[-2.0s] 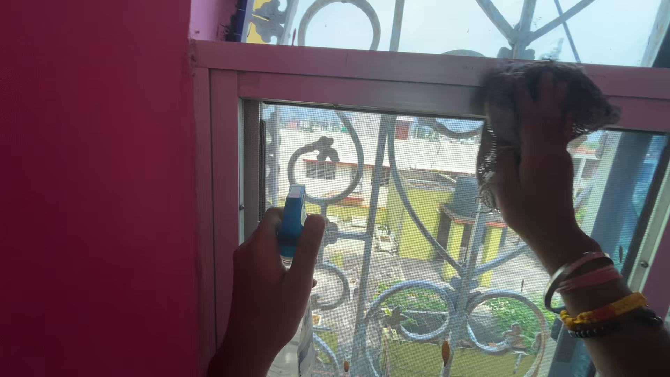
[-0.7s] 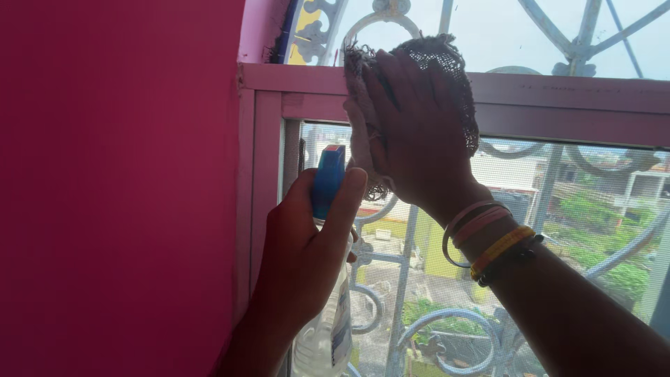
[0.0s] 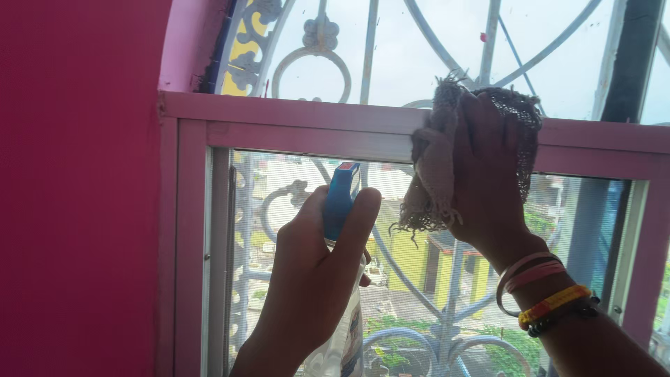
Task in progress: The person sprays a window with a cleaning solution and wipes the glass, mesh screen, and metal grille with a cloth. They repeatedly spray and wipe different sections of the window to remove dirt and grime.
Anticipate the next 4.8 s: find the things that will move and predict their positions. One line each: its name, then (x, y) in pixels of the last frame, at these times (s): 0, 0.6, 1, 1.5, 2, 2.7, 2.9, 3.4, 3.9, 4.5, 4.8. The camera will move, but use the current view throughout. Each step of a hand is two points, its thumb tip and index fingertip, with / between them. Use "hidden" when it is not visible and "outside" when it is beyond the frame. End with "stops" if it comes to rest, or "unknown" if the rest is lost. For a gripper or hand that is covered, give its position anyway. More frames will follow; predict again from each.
clear spray bottle with blue trigger head: (341, 285) (384, 289) (406, 293) (392, 289) (407, 291) (509, 308) (543, 315) (560, 336) (566, 354) outside outside
grey frayed woven cloth: (471, 152) (586, 163) (572, 160) (459, 137) (483, 142) (623, 150) (658, 148) (656, 168) (626, 272) (614, 347) outside
left hand: (371, 201)/(364, 225) (415, 208)/(399, 228) (445, 211)/(425, 227) (432, 197)/(419, 219) (452, 200)/(426, 233) (569, 224)/(535, 244) (608, 233)/(565, 253) (624, 256)/(582, 277) (631, 277)/(586, 289) (635, 303)/(600, 312) (646, 350)/(609, 354)
right hand: (425, 176)/(424, 127) (547, 198)/(565, 132) (519, 188)/(544, 124) (409, 165)/(419, 100) (432, 163)/(433, 122) (554, 179)/(587, 115) (582, 172)/(625, 110) (597, 188)/outside (627, 269)/(645, 237) (651, 342)/(601, 308) (590, 373)/(609, 348)

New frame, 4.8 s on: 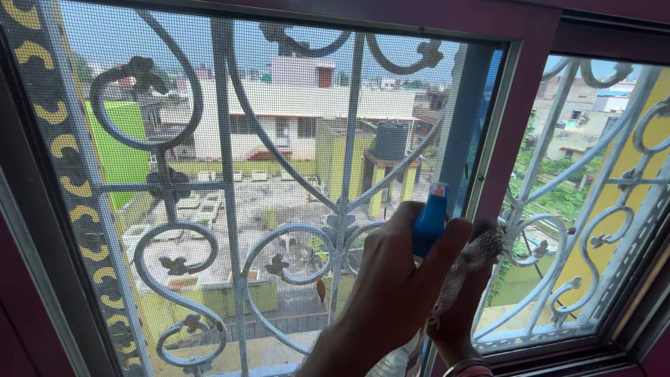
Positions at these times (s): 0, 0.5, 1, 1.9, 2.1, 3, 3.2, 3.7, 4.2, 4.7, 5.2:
clear spray bottle with blue trigger head: (415, 293) (432, 311) (403, 376) outside outside (345, 376) (355, 355) (351, 303) (360, 300) (379, 300) (447, 293)
grey frayed woven cloth: (473, 260) (478, 312) (456, 360) outside (423, 361) (440, 253) (451, 212) (453, 191) (460, 234) (441, 308) (447, 276)
left hand: (462, 230)/(439, 238) (461, 295)/(443, 295) (427, 376)/(409, 364) outside outside (397, 343)/(392, 321) (409, 311)/(396, 296) (409, 248)/(398, 242) (412, 247)/(416, 237) (432, 245)/(421, 250) (496, 245)/(475, 249)
right hand: (443, 256)/(465, 234) (465, 304)/(456, 288) (434, 347)/(429, 330) outside/(401, 365) outside/(407, 368) (389, 328)/(426, 252) (399, 284)/(465, 210) (395, 257)/(437, 211) (433, 279)/(445, 237) (441, 327)/(450, 293) (447, 319)/(424, 292)

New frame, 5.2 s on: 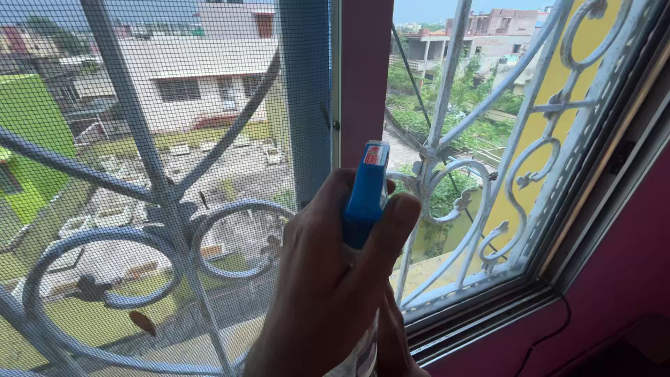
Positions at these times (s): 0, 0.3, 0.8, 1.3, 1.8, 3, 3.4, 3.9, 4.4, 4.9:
clear spray bottle with blue trigger head: (359, 262) (384, 251) (364, 251) (252, 284) (195, 292) (145, 277) (112, 284) (91, 294) (115, 287) (112, 282)
grey frayed woven cloth: (374, 233) (376, 212) (379, 178) (332, 156) (289, 172) (296, 63) (214, 49) (252, 202) (273, 206) (299, 84)
left hand: (405, 201)/(388, 207) (425, 193)/(404, 206) (397, 183)/(382, 191) (287, 201)/(281, 209) (214, 204)/(216, 222) (179, 192)/(175, 213) (140, 195)/(148, 202) (113, 201)/(122, 206) (142, 203)/(144, 210) (145, 199)/(139, 203)
right hand: (380, 272)/(360, 249) (385, 266)/(364, 242) (361, 226)/(370, 180) (296, 182)/(310, 135) (250, 205)/(249, 147) (223, 51)/outside (117, 73)/outside (202, 246)/(185, 206) (228, 248)/(207, 217) (246, 93)/(229, 32)

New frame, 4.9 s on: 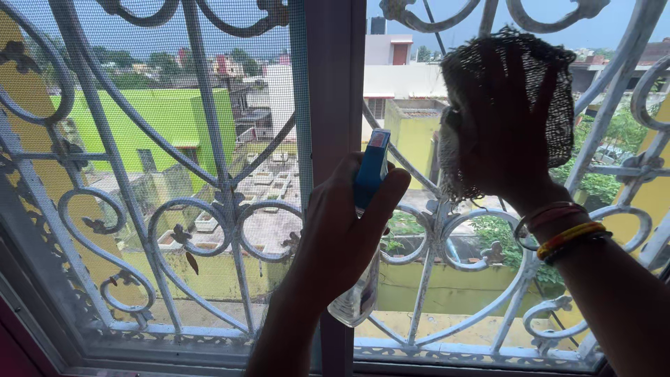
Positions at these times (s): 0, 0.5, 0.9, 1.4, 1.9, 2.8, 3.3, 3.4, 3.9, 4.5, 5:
clear spray bottle with blue trigger head: (363, 232) (371, 230) (383, 234) (392, 236) (391, 239) (406, 222) (408, 220) (409, 222) (416, 227) (415, 230) (425, 231)
grey frayed woven cloth: (505, 110) (595, 102) (585, 108) (510, 98) (464, 75) (596, 88) (667, 113) (666, 113) (613, 102) (469, 89) (490, 119)
left hand: (401, 180)/(384, 184) (403, 175)/(388, 183) (419, 183)/(400, 186) (434, 187)/(412, 194) (435, 185)/(411, 186) (450, 169)/(429, 173) (448, 159)/(431, 133) (452, 161)/(434, 130) (461, 168)/(444, 135) (457, 169)/(438, 171) (464, 176)/(436, 187)
right hand: (452, 115)/(451, 68) (557, 93)/(598, 44) (543, 98)/(598, 55) (456, 94)/(484, 41) (398, 92)/(400, 34) (552, 72)/(590, 18) (604, 105)/outside (609, 108)/outside (561, 89)/(623, 42) (400, 113)/(415, 55) (426, 137)/(435, 83)

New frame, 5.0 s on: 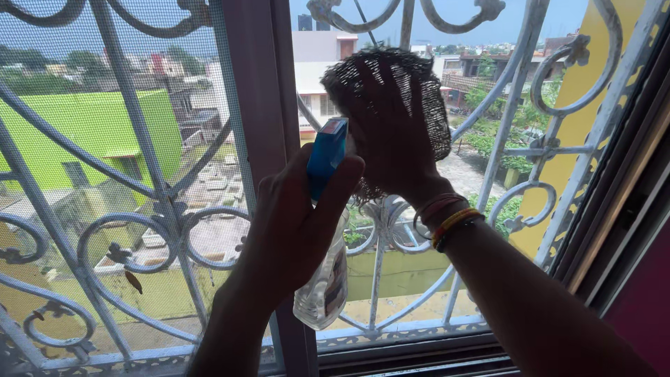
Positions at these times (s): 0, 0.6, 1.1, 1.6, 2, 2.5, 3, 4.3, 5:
clear spray bottle with blue trigger head: (326, 228) (309, 232) (292, 242) (289, 243) (292, 246) (299, 257) (318, 271) (305, 290) (304, 301)
grey frayed woven cloth: (389, 115) (505, 103) (493, 128) (423, 124) (358, 151) (361, 183) (431, 187) (384, 207) (365, 247)
left hand: (354, 171)/(335, 184) (339, 179)/(336, 170) (320, 182)/(309, 193) (318, 179)/(303, 193) (321, 184)/(308, 198) (326, 198)/(316, 213) (345, 214)/(336, 226) (328, 240)/(323, 240) (321, 247)/(321, 246)
right hand: (336, 136)/(335, 83) (472, 90)/(503, 49) (466, 114)/(502, 81) (383, 116)/(406, 75) (303, 183)/(315, 125) (312, 206)/(316, 157) (401, 182)/(409, 145) (338, 223)/(360, 182) (326, 285)/(334, 263)

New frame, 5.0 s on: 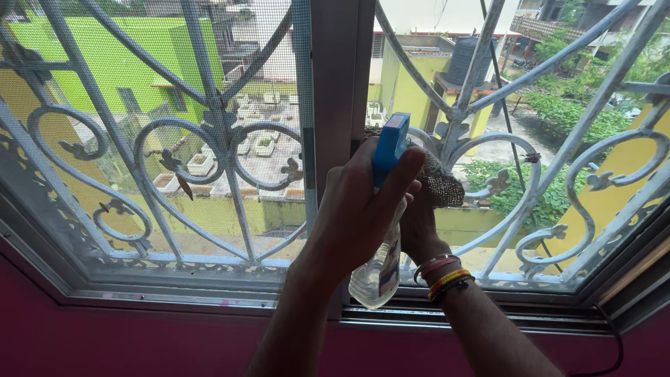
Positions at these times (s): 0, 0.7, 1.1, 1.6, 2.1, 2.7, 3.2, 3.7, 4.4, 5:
clear spray bottle with blue trigger head: (383, 215) (388, 237) (385, 252) (383, 267) (381, 272) (387, 281) (360, 292) (349, 300) (385, 303) (368, 281)
grey frayed woven cloth: (427, 180) (463, 185) (491, 218) (478, 228) (433, 220) (420, 264) (401, 288) (410, 275) (481, 285) (417, 230)
left hand: (418, 156)/(406, 160) (422, 185)/(413, 187) (418, 207)/(415, 199) (413, 222)/(415, 223) (411, 226)/(410, 229) (412, 238)/(415, 236) (385, 252)/(385, 251) (374, 273)/(375, 263) (412, 280)/(412, 268) (383, 246)/(383, 233)
right hand: (379, 212)/(390, 192) (425, 204)/(441, 173) (456, 214)/(501, 196) (438, 237)/(492, 216) (382, 250)/(389, 219) (367, 299)/(379, 267) (354, 308)/(358, 278) (365, 298)/(382, 269) (466, 276)/(481, 267) (380, 253)/(382, 218)

